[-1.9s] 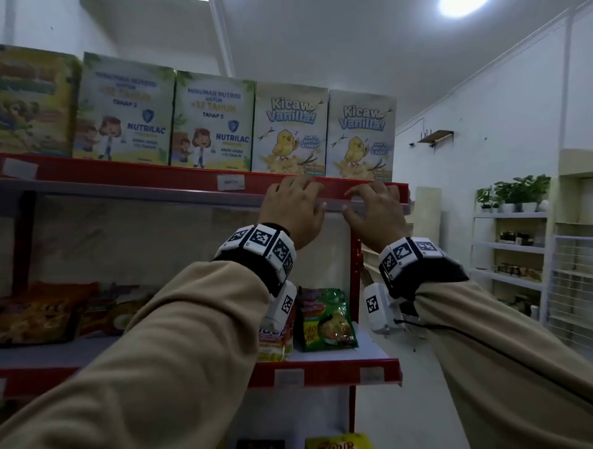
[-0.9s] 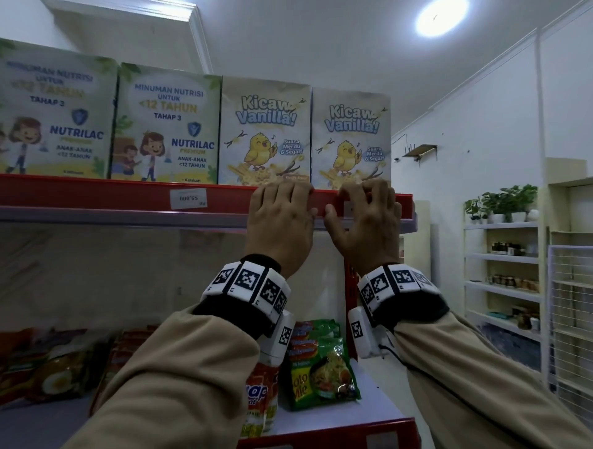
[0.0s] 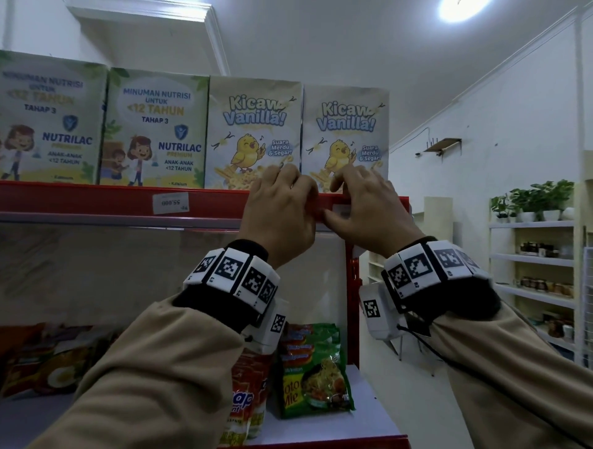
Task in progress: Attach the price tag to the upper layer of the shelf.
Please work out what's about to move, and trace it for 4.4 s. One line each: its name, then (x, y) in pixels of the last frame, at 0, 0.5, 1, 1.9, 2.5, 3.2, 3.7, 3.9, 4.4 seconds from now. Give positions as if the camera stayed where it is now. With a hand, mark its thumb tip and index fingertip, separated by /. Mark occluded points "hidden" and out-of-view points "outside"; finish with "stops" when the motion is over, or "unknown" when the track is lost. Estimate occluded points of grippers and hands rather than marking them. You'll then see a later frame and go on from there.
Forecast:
small white price tag: (341, 211) (343, 210) (323, 176) (293, 192) (302, 207) (300, 213) stops
left hand: (308, 209)/(309, 192) (305, 208)/(306, 196) (309, 181)/(305, 179) (283, 196)/(278, 182) (289, 198)/(283, 190) (288, 196)/(279, 196) (271, 201)/(272, 190) (257, 201)/(260, 187) (146, 198)/(151, 186)
right hand: (322, 211)/(335, 193) (327, 215)/(339, 203) (331, 178)/(333, 172) (308, 184)/(303, 183) (312, 203)/(312, 202) (314, 203)/(312, 202) (306, 207)/(303, 193) (276, 207)/(276, 190) (182, 205)/(196, 190)

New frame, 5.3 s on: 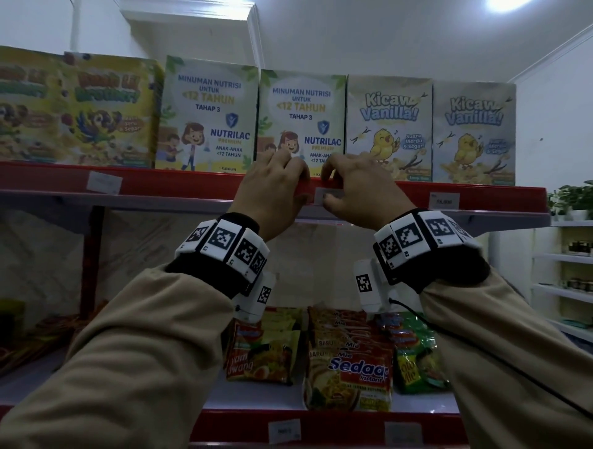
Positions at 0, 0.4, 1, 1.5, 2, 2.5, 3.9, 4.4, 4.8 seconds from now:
small white price tag: (326, 196) (322, 195) (294, 171) (276, 170) (251, 173) (253, 185) (249, 193) stops
left hand: (308, 195)/(302, 173) (295, 196)/(277, 176) (278, 167)/(272, 170) (260, 177)/(258, 168) (241, 183)/(233, 162) (242, 184)/(235, 174) (235, 178)/(227, 176) (199, 185)/(205, 167) (103, 183)/(100, 160)
right hand: (324, 195)/(327, 181) (320, 191)/(323, 186) (293, 173)/(302, 155) (292, 163)/(288, 160) (259, 169)/(255, 165) (256, 181)/(257, 177) (258, 182)/(257, 177) (216, 188)/(224, 170) (138, 185)/(160, 167)

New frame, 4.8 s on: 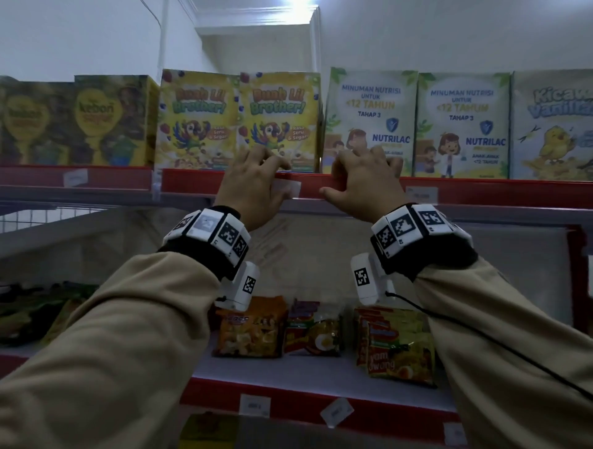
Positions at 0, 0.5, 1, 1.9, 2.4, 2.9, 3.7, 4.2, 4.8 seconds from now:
small white price tag: (288, 188) (288, 188) (279, 190) (282, 164) (289, 171) (289, 165) (226, 166) (226, 179) (225, 189)
left hand: (291, 188)/(285, 167) (266, 191)/(265, 171) (265, 190)/(273, 175) (269, 180)/(266, 171) (275, 176)/(271, 174) (261, 193)/(258, 172) (212, 172)/(209, 153) (210, 170)/(212, 168) (211, 167)/(212, 170)
right hand: (321, 189)/(336, 172) (303, 190)/(309, 175) (288, 182)/(284, 170) (290, 160)/(292, 155) (286, 176)/(295, 162) (298, 159)/(297, 159) (238, 164)/(236, 160) (233, 179)/(234, 173) (233, 179)/(237, 180)

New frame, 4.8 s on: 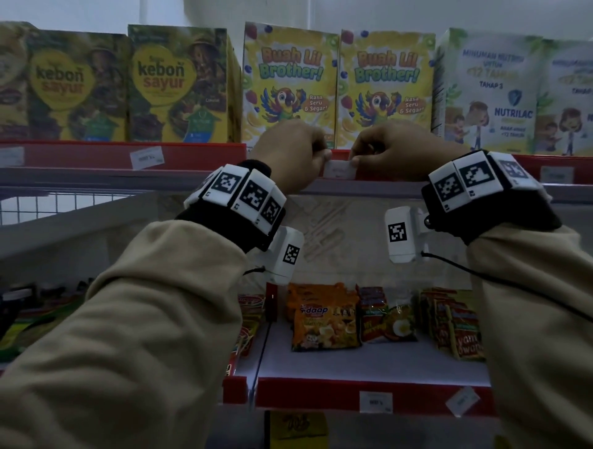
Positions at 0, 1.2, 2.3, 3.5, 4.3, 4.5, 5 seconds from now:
small white price tag: (146, 157) (146, 157) hidden (148, 161) (149, 144) (137, 117) (135, 134)
left hand: (331, 144)/(322, 147) (290, 169)/(291, 150) (180, 167)/(179, 137) (138, 159)/(133, 139) (132, 160)/(129, 137) (132, 154)/(134, 136) (119, 139)/(126, 141)
right hand: (351, 158)/(350, 159) (352, 163)/(356, 155) (214, 156)/(244, 149) (153, 155)/(154, 140) (144, 137)/(153, 136) (136, 115)/(142, 110) (129, 139)/(133, 121)

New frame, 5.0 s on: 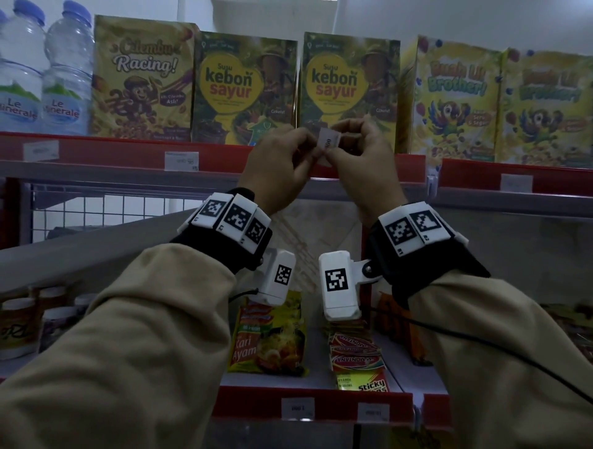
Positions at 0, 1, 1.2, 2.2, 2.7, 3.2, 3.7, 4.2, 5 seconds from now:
small white price tag: (328, 142) (293, 144) (296, 149) (292, 166) (294, 167) (291, 167) (285, 166) (278, 165) (278, 165)
left hand: (317, 146)/(311, 149) (281, 153)/(278, 140) (282, 154)/(282, 145) (282, 156)/(278, 150) (283, 157)/(277, 152) (280, 156)/(269, 147) (212, 152)/(215, 144) (158, 158)/(157, 139) (158, 158)/(164, 138)
right hand: (327, 147)/(334, 130) (306, 140)/(306, 135) (308, 144)/(302, 139) (304, 156)/(302, 158) (305, 158)/(306, 160) (302, 163)/(302, 144) (240, 165)/(244, 145) (176, 166)/(209, 143) (170, 161)/(182, 148)

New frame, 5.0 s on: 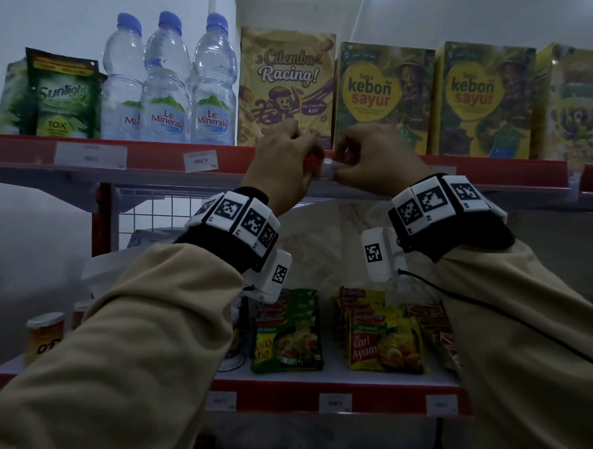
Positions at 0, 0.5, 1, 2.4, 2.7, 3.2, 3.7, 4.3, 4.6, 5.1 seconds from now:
small white price tag: (327, 169) (327, 169) (337, 133) (329, 146) (322, 143) (288, 142) (291, 155) (290, 167) stops
left hand: (319, 168)/(320, 148) (313, 169)/(323, 151) (316, 133)/(310, 145) (320, 156)/(320, 137) (310, 156)/(301, 140) (280, 151)/(275, 137) (283, 151)/(275, 146) (280, 151)/(271, 145) (281, 151)/(269, 148) (268, 154)/(263, 146)
right hand: (331, 170)/(337, 157) (334, 165)/(334, 159) (334, 137)/(343, 121) (342, 143)/(340, 137) (328, 139)/(328, 135) (301, 137)/(297, 135) (298, 152)/(299, 145) (297, 153)/(303, 152) (297, 153)/(303, 150) (297, 158)/(292, 143)

